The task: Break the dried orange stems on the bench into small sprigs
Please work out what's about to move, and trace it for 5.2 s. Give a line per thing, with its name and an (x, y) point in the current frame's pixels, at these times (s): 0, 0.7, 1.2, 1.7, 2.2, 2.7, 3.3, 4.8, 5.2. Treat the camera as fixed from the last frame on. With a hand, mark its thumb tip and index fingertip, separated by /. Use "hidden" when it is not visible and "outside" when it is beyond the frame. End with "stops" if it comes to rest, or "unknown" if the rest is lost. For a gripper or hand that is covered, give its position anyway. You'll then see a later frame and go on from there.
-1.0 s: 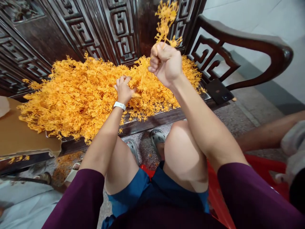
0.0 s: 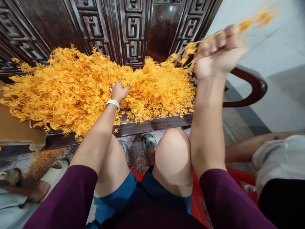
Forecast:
dried orange branching stem: (195, 50) (191, 31) (185, 3) (155, 72) (141, 76) (154, 81) (137, 79) (121, 86) (140, 80)
left hand: (134, 85)/(126, 85) (145, 79)/(137, 65) (154, 78)/(148, 72) (135, 68)/(139, 72) (152, 76)/(147, 78) (159, 79)/(155, 86) (141, 71)/(139, 80) (119, 71)/(118, 73) (142, 71)/(141, 80)

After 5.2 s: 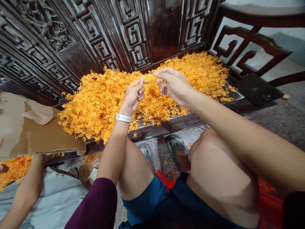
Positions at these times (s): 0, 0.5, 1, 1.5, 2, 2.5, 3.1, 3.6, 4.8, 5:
dried orange branching stem: (144, 85) (132, 90) (150, 84) (135, 87) (153, 91) (154, 94) (146, 90) (148, 92) (142, 82) (146, 79)
left hand: (144, 76)/(146, 84) (130, 74)/(131, 84) (154, 82)/(151, 91) (138, 77)/(138, 84) (161, 86)/(157, 94) (155, 88)/(153, 99) (138, 75)/(140, 95) (141, 74)/(142, 84) (123, 69)/(145, 69) (128, 68)/(154, 68)
right hand: (154, 73)/(161, 77) (154, 152)/(158, 151) (156, 77)/(158, 84) (155, 127)/(157, 123) (160, 71)/(162, 76) (154, 86)/(160, 89) (166, 75)/(168, 79) (166, 61)/(166, 70) (142, 79)/(150, 73) (140, 83)/(149, 74)

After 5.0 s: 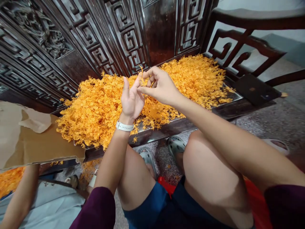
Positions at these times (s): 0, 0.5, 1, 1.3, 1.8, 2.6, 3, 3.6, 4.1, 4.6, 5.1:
dried orange branching stem: (143, 84) (149, 83) (126, 92) (132, 87) (141, 89) (127, 96) (132, 92) (134, 91) (141, 85) (143, 82) (144, 81)
left hand: (124, 74)/(151, 73) (151, 81)/(149, 79) (119, 85)/(121, 82) (126, 82)/(131, 78) (144, 83)/(144, 84) (116, 79)/(119, 83) (120, 78)/(125, 76) (131, 78)/(138, 75) (140, 81)/(145, 77) (139, 78)/(143, 80) (152, 89)/(147, 94)
right hand: (137, 88)/(146, 79) (142, 74)/(150, 79) (135, 87)/(137, 90) (145, 75)/(151, 79) (140, 93)/(147, 87) (153, 142)/(154, 132) (156, 73)/(157, 73) (138, 95)/(144, 93) (140, 89)/(145, 79) (144, 85)/(146, 79) (145, 87)/(151, 86)

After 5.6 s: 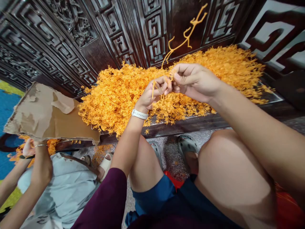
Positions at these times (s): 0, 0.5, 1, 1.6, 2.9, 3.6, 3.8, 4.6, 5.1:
dried orange branching stem: (166, 71) (149, 75) (161, 86) (159, 86) (165, 59) (167, 71) (169, 77) (158, 105) (147, 59)
left hand: (171, 79)/(167, 88) (142, 67)/(148, 63) (161, 69)/(162, 73) (160, 69)/(163, 73) (156, 70)/(157, 62) (160, 77)/(162, 64) (158, 83)/(163, 73) (158, 100)/(157, 100) (139, 73)/(143, 67)
right hand: (167, 75)/(175, 79) (185, 67)/(187, 67) (163, 78)/(173, 79) (196, 46)/(191, 59) (162, 86)/(168, 82) (166, 89)/(168, 88) (171, 98)/(176, 99) (168, 112)/(168, 106) (164, 75)/(173, 78)

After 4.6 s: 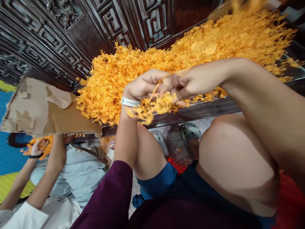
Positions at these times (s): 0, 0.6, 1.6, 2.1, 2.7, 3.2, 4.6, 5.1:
dried orange branching stem: (160, 92) (143, 34) (134, 59) (155, 61) (155, 60) (162, 60) (160, 48) (167, 63)
left hand: (159, 87)/(158, 85) (136, 54)/(140, 46) (139, 61)/(134, 46) (153, 62)/(151, 54) (153, 48)/(158, 50) (172, 60)/(163, 58) (158, 50)/(156, 52) (170, 56)/(167, 56)
right hand: (171, 99)/(171, 93) (164, 50)/(176, 54) unknown

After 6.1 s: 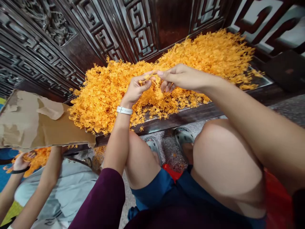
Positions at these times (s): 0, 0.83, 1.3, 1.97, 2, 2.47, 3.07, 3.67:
dried orange branching stem: (153, 81) (149, 73) (151, 74) (151, 72) (151, 71) (151, 69) (144, 72) (148, 73)
left hand: (154, 84)/(156, 81) (147, 62)/(150, 54) (156, 64)/(148, 58) (164, 78)/(160, 69) (164, 78)/(160, 68) (156, 65)/(158, 61) (149, 75)/(150, 71) (148, 72)/(153, 67)
right hand: (153, 74)/(159, 87) (161, 58)/(168, 60) (162, 71)/(158, 68) (155, 79)/(168, 73) (156, 78)/(168, 72) (148, 60)/(155, 68) (146, 80)/(151, 78) (170, 66)/(174, 59)

